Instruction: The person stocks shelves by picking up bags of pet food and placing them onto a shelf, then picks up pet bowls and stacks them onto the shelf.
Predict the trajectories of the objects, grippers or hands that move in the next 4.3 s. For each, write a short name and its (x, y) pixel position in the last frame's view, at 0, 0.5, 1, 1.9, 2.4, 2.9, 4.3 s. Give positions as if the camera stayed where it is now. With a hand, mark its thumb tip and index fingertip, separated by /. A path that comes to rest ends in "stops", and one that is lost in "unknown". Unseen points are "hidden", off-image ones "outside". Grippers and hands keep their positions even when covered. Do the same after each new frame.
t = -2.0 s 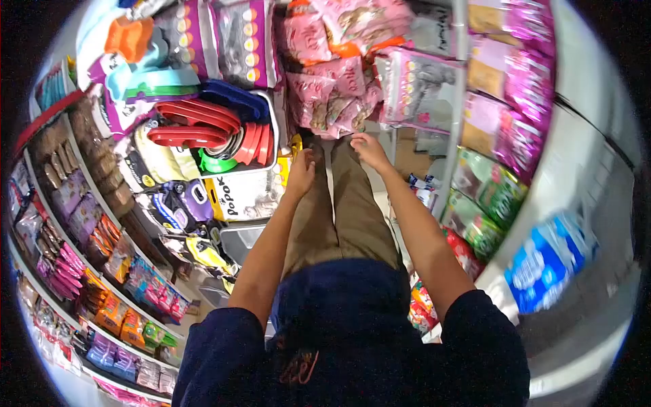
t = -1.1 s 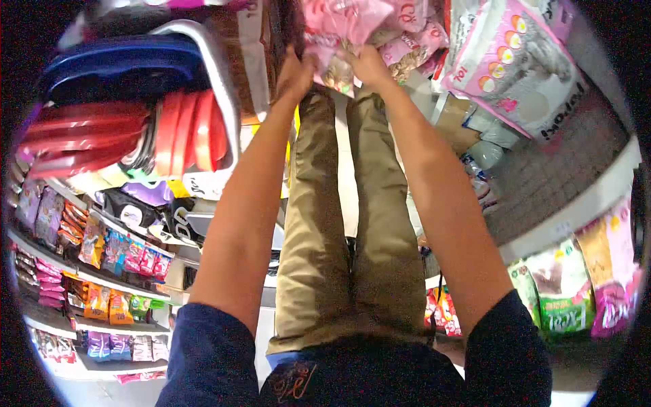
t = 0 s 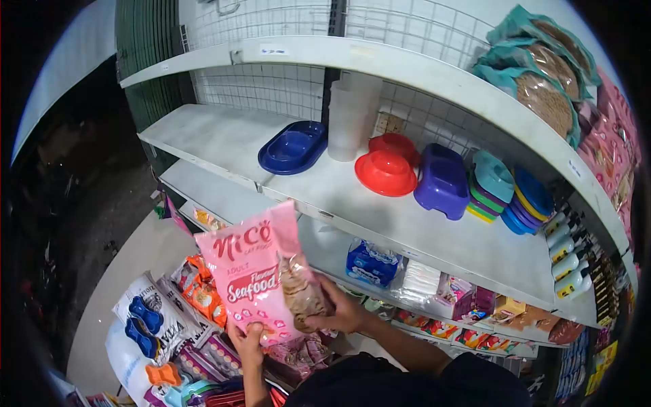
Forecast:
pink Nico cat food bag: (262, 275) (315, 157) outside (443, 54) (437, 48) hidden hidden
left hand: (257, 322)/(239, 305) (279, 252)/(244, 206) outside (444, 60)/(430, 44) (433, 36)/(423, 10) (260, 233)/(263, 193) (287, 359)/(284, 360)
right hand: (307, 323)/(307, 272) (371, 272)/(415, 185) unknown

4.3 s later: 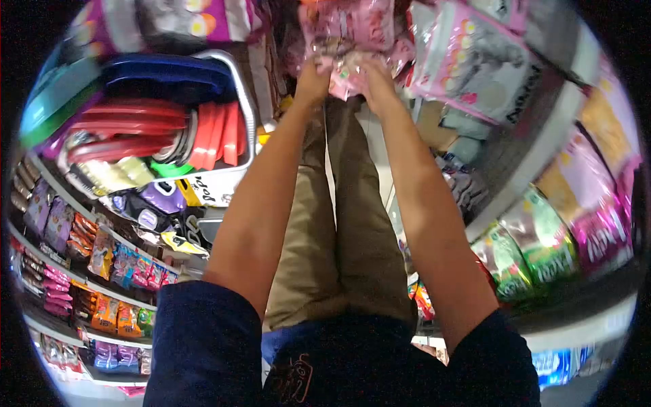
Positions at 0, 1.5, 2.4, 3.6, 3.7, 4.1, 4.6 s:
left hand: (331, 63)/(323, 54) outside unknown
right hand: (357, 60)/(359, 56) outside unknown

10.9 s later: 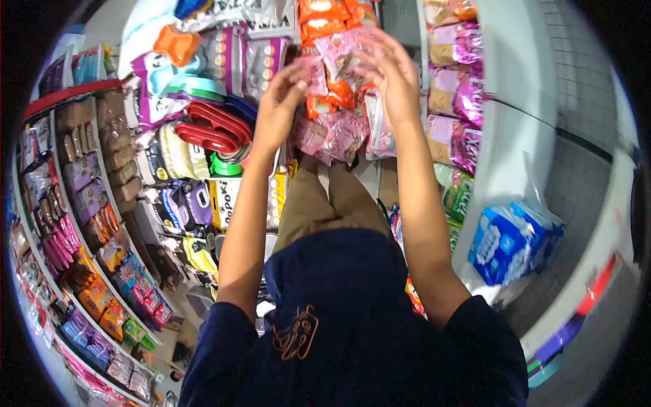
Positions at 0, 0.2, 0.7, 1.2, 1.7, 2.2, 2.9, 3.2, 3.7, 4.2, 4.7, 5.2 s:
pink Nico cat food bag: (344, 136) (344, 136) (345, 137) (338, 148) (342, 112) hidden hidden hidden hidden hidden hidden hidden
left hand: (303, 82)/(301, 65) (320, 131)/(314, 122) (330, 146)/(325, 139) (327, 150)/(326, 148) (302, 165)/(309, 125) unknown
right hand: (379, 48)/(372, 32) (355, 109)/(355, 102) (350, 145)/(352, 146) (351, 152)/(350, 153) (372, 147)/(368, 131) unknown

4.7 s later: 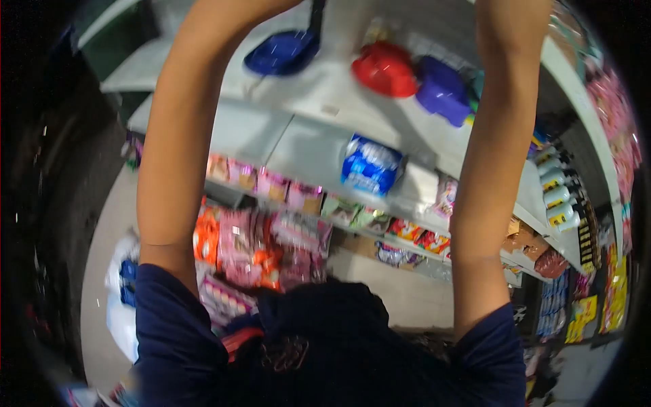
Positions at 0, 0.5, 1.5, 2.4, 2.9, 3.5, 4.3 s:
pink Nico cat food bag: (288, 293) (288, 293) (294, 290) (309, 289) (269, 268) (247, 205) hidden

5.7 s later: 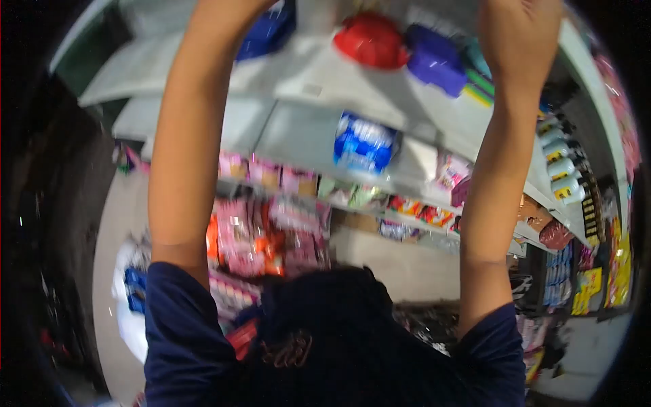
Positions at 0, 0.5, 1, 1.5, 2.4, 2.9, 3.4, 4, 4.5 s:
pink Nico cat food bag: (299, 254) (299, 254) (299, 254) (301, 262) (298, 260) (255, 246) (212, 212) (287, 48) hidden

